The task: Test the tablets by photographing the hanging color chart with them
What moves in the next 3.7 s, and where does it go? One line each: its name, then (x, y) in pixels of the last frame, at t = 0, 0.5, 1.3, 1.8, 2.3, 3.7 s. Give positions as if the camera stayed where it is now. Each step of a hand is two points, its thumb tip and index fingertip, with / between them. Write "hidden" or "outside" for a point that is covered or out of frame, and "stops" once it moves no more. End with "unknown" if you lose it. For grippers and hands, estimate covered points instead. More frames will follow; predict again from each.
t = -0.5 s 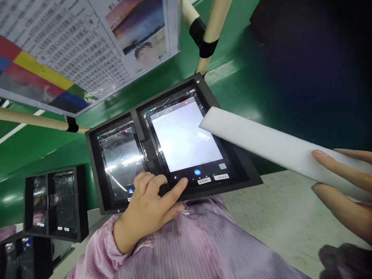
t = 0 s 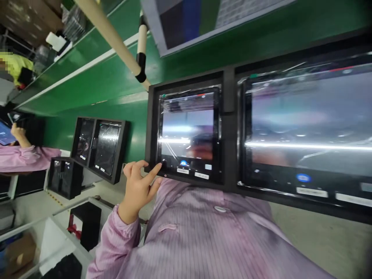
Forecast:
black tablet: (188, 133) (188, 133) (187, 133) (178, 146) (238, 130) (262, 124)
left hand: (159, 175)/(161, 165) (158, 149)/(161, 139) (169, 78)/(166, 83) (144, 174)/(123, 147) (197, 170)/(149, 152) (210, 164)/(153, 145)

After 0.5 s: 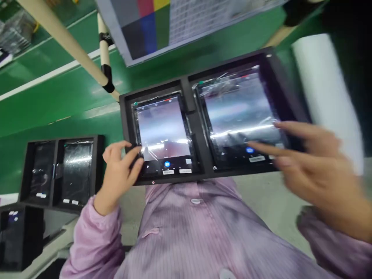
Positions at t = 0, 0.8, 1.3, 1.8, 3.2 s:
black tablet: (163, 134) (164, 135) (161, 149) (208, 121) (226, 111)
left hand: (141, 157)/(142, 147) (139, 86)/(136, 91) (132, 188)/(102, 161) (182, 168)/(135, 160) (191, 159)/(137, 152)
right hand: (266, 157)/(246, 148) (251, 151)/(234, 143) (215, 144)/(180, 141) unknown

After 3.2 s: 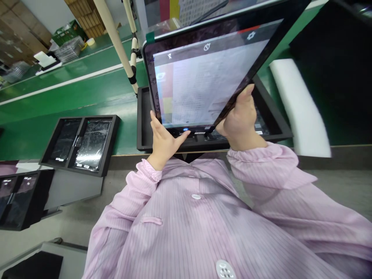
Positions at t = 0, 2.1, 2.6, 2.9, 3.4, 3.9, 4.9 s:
black tablet: (206, 76) (150, 124) stops
black tablet: (260, 122) (260, 122) (260, 122) (245, 99) (255, 47) (212, 45) (210, 59)
left hand: (188, 130)/(150, 111) (141, 116)/(137, 107) (133, 129)/(130, 124) (141, 127)/(141, 126) (206, 117)/(172, 90) (192, 118)/(149, 101) (190, 122)/(150, 107)
right hand: (248, 80)/(213, 85) (246, 92)/(244, 103) (265, 80)/(251, 87) (261, 78)/(252, 94) (322, 44)/(257, 59) (282, 39)/(224, 80) (267, 56)/(214, 77)

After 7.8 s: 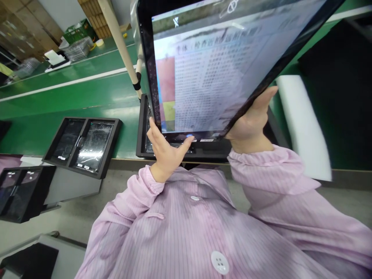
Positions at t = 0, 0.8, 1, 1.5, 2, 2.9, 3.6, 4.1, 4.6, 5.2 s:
black tablet: (218, 70) (218, 67) (201, 88) (217, 108) (239, 122) (232, 117) stops
black foam tray with two tablets: (82, 145) (82, 145) (82, 145) (82, 145) (82, 145) (82, 145) (82, 145) (88, 144) (106, 138) (160, 141)
left hand: (192, 135)/(149, 117) (174, 137)/(153, 115) (150, 126)/(146, 108) (188, 116)/(171, 104) (219, 118)/(204, 104) (165, 129)/(165, 122) (179, 130)/(180, 124) (117, 149)/(108, 144) (134, 133)/(126, 140) (101, 150)/(106, 161)
right hand: (275, 84)/(214, 90) (279, 82)/(216, 80) (285, 81)/(228, 74) unknown

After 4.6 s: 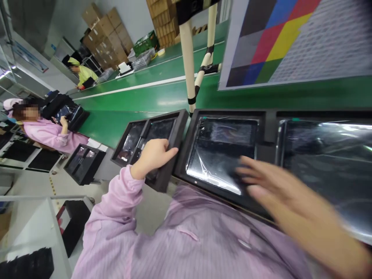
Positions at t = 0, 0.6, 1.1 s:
black foam tray with two tablets: (148, 146) (204, 167) (305, 175)
left hand: (177, 150)/(167, 155) (141, 155)/(143, 165) (175, 156)/(173, 162)
right hand: (249, 185)/(244, 158) (274, 189)/(297, 148) outside

